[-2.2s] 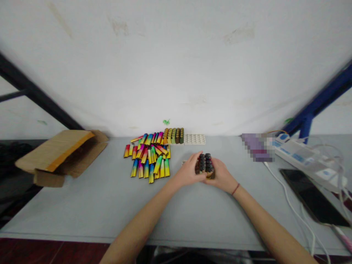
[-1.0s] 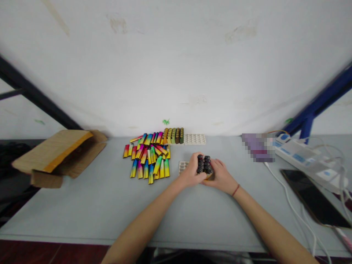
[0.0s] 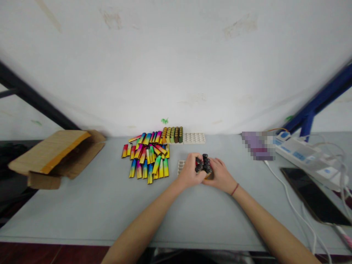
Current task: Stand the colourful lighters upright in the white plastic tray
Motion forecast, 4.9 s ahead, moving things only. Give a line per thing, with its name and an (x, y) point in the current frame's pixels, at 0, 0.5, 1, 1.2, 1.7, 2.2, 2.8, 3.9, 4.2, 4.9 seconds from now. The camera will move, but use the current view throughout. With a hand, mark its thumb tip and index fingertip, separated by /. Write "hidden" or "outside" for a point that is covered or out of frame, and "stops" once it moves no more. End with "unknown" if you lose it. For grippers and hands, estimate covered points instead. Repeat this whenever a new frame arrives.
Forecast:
white plastic tray: (183, 168) (183, 168) (183, 168) (183, 168) (183, 168) (183, 168) (183, 168) (183, 168) (184, 163) (193, 158)
large bunch of rainbow lighters: (199, 164) (197, 164) (194, 163) (187, 158) (157, 153) (155, 143) (154, 134) (151, 138) stops
green and gold lighter: hidden hidden hidden hidden hidden hidden hidden hidden (206, 158) (214, 162)
left hand: (201, 172)/(201, 160) (202, 167)/(202, 162) (201, 163)/(197, 159) (191, 152)/(186, 150) (156, 144)/(158, 143) unknown
right hand: (200, 180)/(201, 160) (199, 181)/(202, 160) (199, 181)/(202, 158) (199, 180)/(202, 158) (199, 181)/(202, 160) (199, 180)/(202, 160) (199, 181)/(201, 159) (203, 180)/(202, 158) (200, 177)/(203, 160) (210, 168)/(207, 167)

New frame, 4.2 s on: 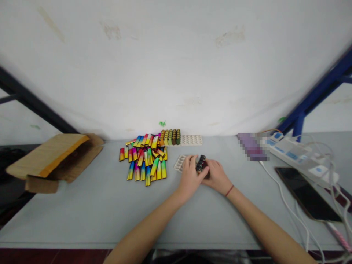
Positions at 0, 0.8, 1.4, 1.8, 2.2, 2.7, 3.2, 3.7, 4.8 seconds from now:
white plastic tray: (182, 164) (189, 159) (191, 166) stops
small bunch of rainbow lighters: (200, 166) (201, 167) (202, 166) (197, 163) (184, 162) (181, 174) (141, 163) (141, 164) (140, 168)
green and gold lighter: (203, 159) (211, 163) (210, 164) (208, 166) (212, 163) (191, 165) (149, 158) hidden hidden
rainbow metallic lighter: hidden hidden hidden hidden hidden hidden (149, 180) (149, 180) (149, 197)
left hand: (207, 168)/(199, 157) (206, 170)/(204, 167) (206, 167)/(204, 163) (201, 162)/(199, 159) (193, 156)/(189, 157) (183, 156)/(183, 156) (150, 159)/(148, 156) (151, 161)/(146, 155) (147, 172)/(141, 162)
right hand: (198, 178)/(200, 161) (208, 169)/(204, 169) (209, 171)/(206, 170) (208, 172)/(206, 171) (209, 169)/(205, 166) (195, 175)/(194, 163) (170, 193)/(172, 182) (174, 198)/(172, 192) (155, 206)/(146, 202)

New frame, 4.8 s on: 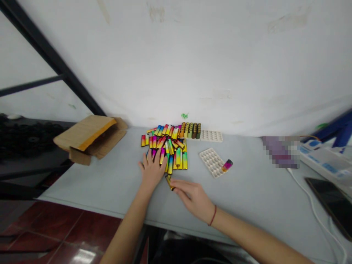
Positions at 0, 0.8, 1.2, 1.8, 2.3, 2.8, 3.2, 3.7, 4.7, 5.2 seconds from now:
white plastic tray: (213, 162) (213, 162) (213, 160) (215, 165) (213, 165) (213, 165) (213, 165) (214, 162) (231, 137) (233, 137)
magenta and gold lighter: (227, 166) (227, 166) (227, 166) (203, 149) (192, 146) (190, 146) stops
rainbow metallic lighter: (170, 183) (167, 165) stops
left hand: (165, 160)/(159, 149) (177, 171)/(171, 153) (216, 185)/(218, 175) (221, 190)/(224, 179) (222, 190)/(225, 179) (223, 192)/(224, 179) (222, 191)/(224, 179) (207, 178)/(214, 180) (209, 176)/(213, 175) (214, 160)/(211, 150)
right hand: (175, 191)/(167, 187) (200, 183)/(198, 183) (225, 171)/(230, 165) (202, 150)/(203, 153) (190, 145)/(194, 149) (188, 145)/(191, 149) (187, 144)/(192, 149) (217, 166)/(219, 162) (233, 142)/(231, 141) (216, 158)/(215, 151)

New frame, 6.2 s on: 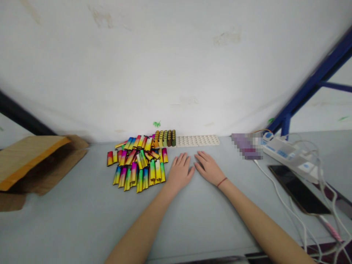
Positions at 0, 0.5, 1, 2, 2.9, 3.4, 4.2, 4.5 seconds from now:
white plastic tray: (208, 140) (208, 140) (208, 140) (194, 165) stops
silver and gold lighter: hidden hidden (164, 172) (164, 172) (171, 174) (171, 160) (168, 161) (170, 163)
left hand: (193, 167)/(190, 157) (193, 167)/(191, 157) (194, 167)/(191, 158) (161, 162)/(154, 167) (171, 162)/(166, 171) (168, 147)/(177, 156) (164, 151)/(170, 169) (167, 152)/(171, 169)
right hand: (196, 164)/(194, 156) (196, 164)/(194, 156) (209, 149)/(211, 142) (194, 171)/(198, 170) (203, 173)/(204, 154) (203, 171)/(203, 156) (202, 171)/(204, 154) (203, 171)/(204, 153)

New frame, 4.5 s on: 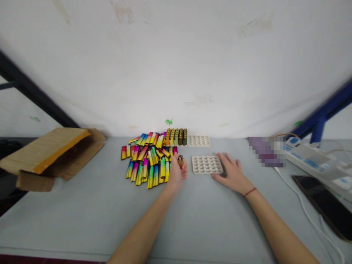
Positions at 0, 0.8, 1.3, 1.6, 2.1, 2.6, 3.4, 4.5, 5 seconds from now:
magenta and gold lighter: (175, 151) (175, 151) (175, 151) (175, 151) (175, 151) (175, 151) (181, 153) (181, 155) (182, 161)
silver and gold lighter: (180, 162) (195, 157) (215, 158) stops
left hand: (178, 151)/(181, 168) (197, 158)/(197, 157) (214, 157)/(215, 155) (212, 157)/(213, 155) (211, 156)/(208, 151) (177, 153)/(175, 154) (179, 155)/(178, 151) (182, 152)/(186, 154) (181, 150)/(185, 163)
right hand: (214, 173)/(216, 154) (213, 180)/(211, 159) (210, 180)/(210, 159) (210, 180)/(209, 160) (210, 179)/(209, 159) (209, 179)/(210, 160) (211, 179)/(212, 160) stops

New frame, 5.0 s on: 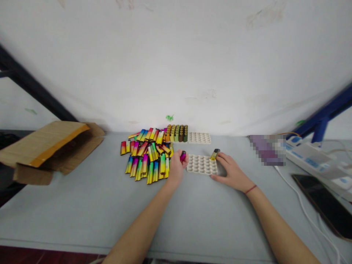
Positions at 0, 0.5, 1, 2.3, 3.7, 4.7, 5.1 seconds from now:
magenta and gold lighter: (183, 157) (181, 157) (183, 157) (196, 155) (213, 160) (214, 159) (216, 156)
left hand: (182, 147)/(185, 160) (179, 146)/(183, 161) (180, 147)/(184, 161) (197, 156)/(198, 155) (212, 164)/(210, 157) (200, 161)/(202, 161) (167, 156)/(160, 160)

